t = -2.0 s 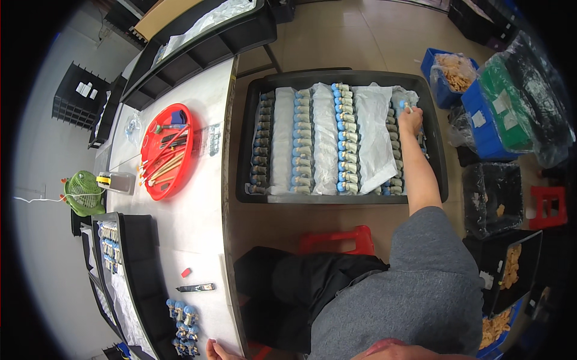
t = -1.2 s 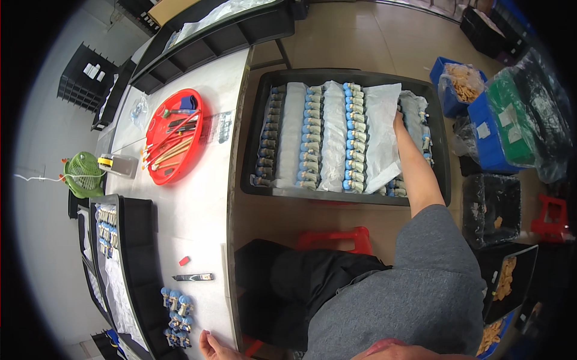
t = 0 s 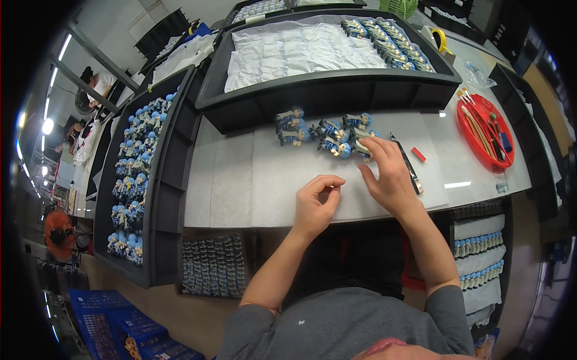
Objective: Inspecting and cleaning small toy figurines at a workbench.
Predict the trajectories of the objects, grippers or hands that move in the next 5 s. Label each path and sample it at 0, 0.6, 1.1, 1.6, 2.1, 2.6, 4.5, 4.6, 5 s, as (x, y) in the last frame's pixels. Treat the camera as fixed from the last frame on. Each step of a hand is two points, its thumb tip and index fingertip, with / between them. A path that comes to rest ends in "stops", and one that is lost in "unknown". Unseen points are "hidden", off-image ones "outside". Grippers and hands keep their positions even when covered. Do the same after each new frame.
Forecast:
blue-haired toy figurine: (364, 148) (337, 170) (332, 175) (334, 174) (335, 173) (334, 173) (334, 187) stops
small red eraser: (418, 155) (418, 155) (418, 155) (418, 155) (418, 155) (418, 155) (418, 155) (418, 154) (402, 155)
left hand: (337, 191)/(343, 183) (320, 172)/(322, 156) (316, 169)/(322, 157) (321, 176)/(322, 157) (324, 176)/(324, 158) (323, 178)/(319, 156) (325, 178)/(331, 163) (325, 178)/(331, 163) (329, 179)/(337, 164)
right hand: (369, 167)/(367, 146) (343, 179)/(343, 159) (335, 193)/(339, 170) (340, 187)/(345, 162) (340, 189)/(348, 159) (340, 189)/(349, 159) (416, 153)/(418, 142) (418, 153)/(419, 142) (403, 158)/(403, 149)

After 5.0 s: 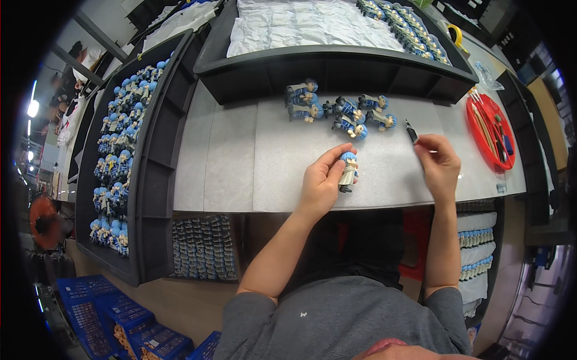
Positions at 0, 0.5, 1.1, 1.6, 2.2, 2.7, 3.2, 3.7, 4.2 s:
small red eraser: (417, 144) (356, 161) (364, 160) (356, 163) (369, 159) (351, 163) (393, 151) (390, 155) (353, 164)
right hand: (418, 147)/(419, 139) (358, 162)/(357, 151) (368, 157)/(374, 145) (365, 158)/(372, 149) (372, 159)/(384, 152) (357, 162)/(360, 160) (399, 150)/(403, 149) (394, 155)/(398, 153) (360, 167)/(363, 164)

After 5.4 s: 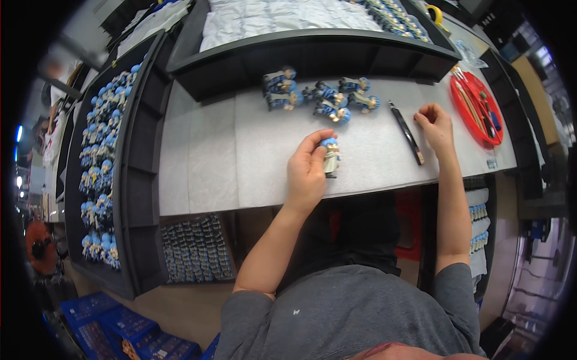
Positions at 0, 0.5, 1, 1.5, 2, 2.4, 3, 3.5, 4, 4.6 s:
black utility knife: (407, 133) (406, 123) (365, 157) (363, 161) (376, 153) stops
left hand: (322, 146)/(329, 132) (321, 144)/(327, 129) (336, 148)/(339, 136) (339, 151)/(342, 143) (322, 140)/(330, 125) (325, 143)/(337, 131) (327, 144)/(339, 132) unknown
right hand: (417, 114)/(420, 113) (405, 117)/(404, 109) (356, 157)/(355, 146) (349, 163)/(351, 151) (357, 146)/(354, 135) (345, 151)/(351, 142) unknown

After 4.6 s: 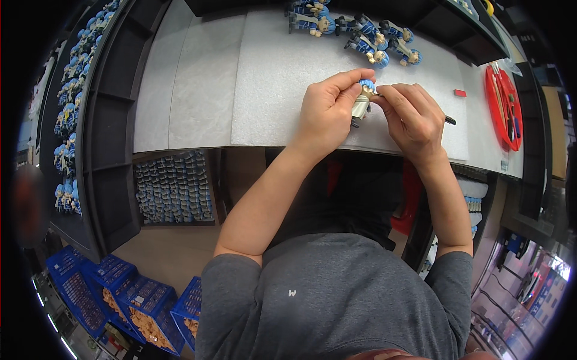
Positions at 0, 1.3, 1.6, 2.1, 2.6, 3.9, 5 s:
blue-haired toy figurine: (362, 101) (357, 97) (354, 92) (349, 90) (352, 87) (357, 87) (353, 90)
small red eraser: (460, 93) (460, 93) (460, 93) (460, 93) hidden (368, 88) (357, 91)
black utility knife: (415, 107) (416, 119) (427, 117) (437, 107) (444, 106) stops
left hand: (357, 84)/(371, 73) (350, 81)/(367, 70) (344, 79)/(360, 64) (339, 81)/(349, 59) (344, 85)/(343, 56) (352, 90)/(356, 62) (351, 93)/(357, 69)
right hand: (376, 97)/(384, 90) (377, 122)/(389, 116) (402, 102)/(408, 94) (412, 92)/(415, 77) (450, 76)/(453, 62) (381, 89)/(385, 76) (371, 90)/(398, 79)

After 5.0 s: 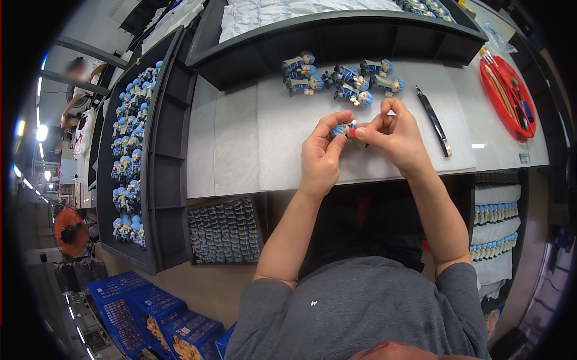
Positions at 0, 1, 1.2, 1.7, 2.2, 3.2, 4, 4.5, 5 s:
blue-haired toy figurine: (347, 133) (349, 133) (348, 132) (348, 130) (347, 133) (458, 139) (512, 233) (496, 286) hidden
small red eraser: (352, 133) (377, 126) (434, 99) (448, 110) stops
white paper liner sheet: (492, 262) (492, 262) (492, 262) (492, 262) (492, 262) (492, 262) (492, 254) (475, 262) (480, 266)
left hand: (345, 136)/(347, 114) (343, 133)/(341, 110) (341, 131)/(340, 110) (340, 129)/(341, 107) (350, 135)/(342, 104) (318, 137)/(319, 104) (299, 119)/(303, 94) (298, 117)/(301, 93) (323, 134)/(317, 110)
right hand: (359, 130)/(381, 113) (377, 126)/(398, 112) (437, 100)/(453, 97) (374, 143)/(378, 122) (356, 150)/(362, 133) (463, 157)/(463, 145) (509, 241)/(510, 236) (497, 289)/(497, 290) (498, 258)/(497, 258)

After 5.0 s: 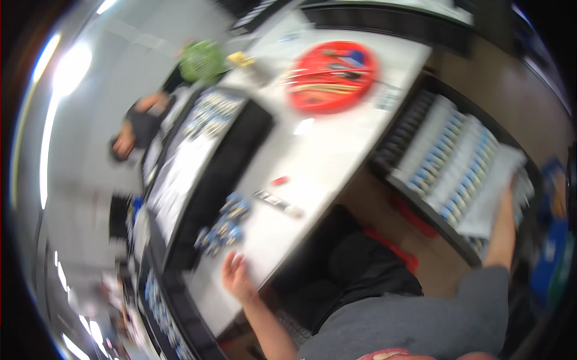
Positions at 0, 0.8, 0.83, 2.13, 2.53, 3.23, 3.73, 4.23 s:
blue-haired toy figurine: (217, 232) (217, 232) (217, 232) (240, 236) (250, 249) (241, 253) stops
white paper liner sheet: (491, 192) (455, 230) stops
left hand: (242, 264)/(230, 254) (251, 260)/(244, 246) (252, 261)/(246, 247) (246, 246)/(236, 239) (241, 252)/(236, 240) (233, 256)/(233, 246) stops
right hand: (502, 161)/(502, 161) (510, 133)/(517, 129) (493, 128)/(500, 121) (253, 240)/(248, 229) (256, 242)/(250, 236) (251, 253)/(242, 244) (253, 251)/(243, 242) (252, 265)/(241, 244)

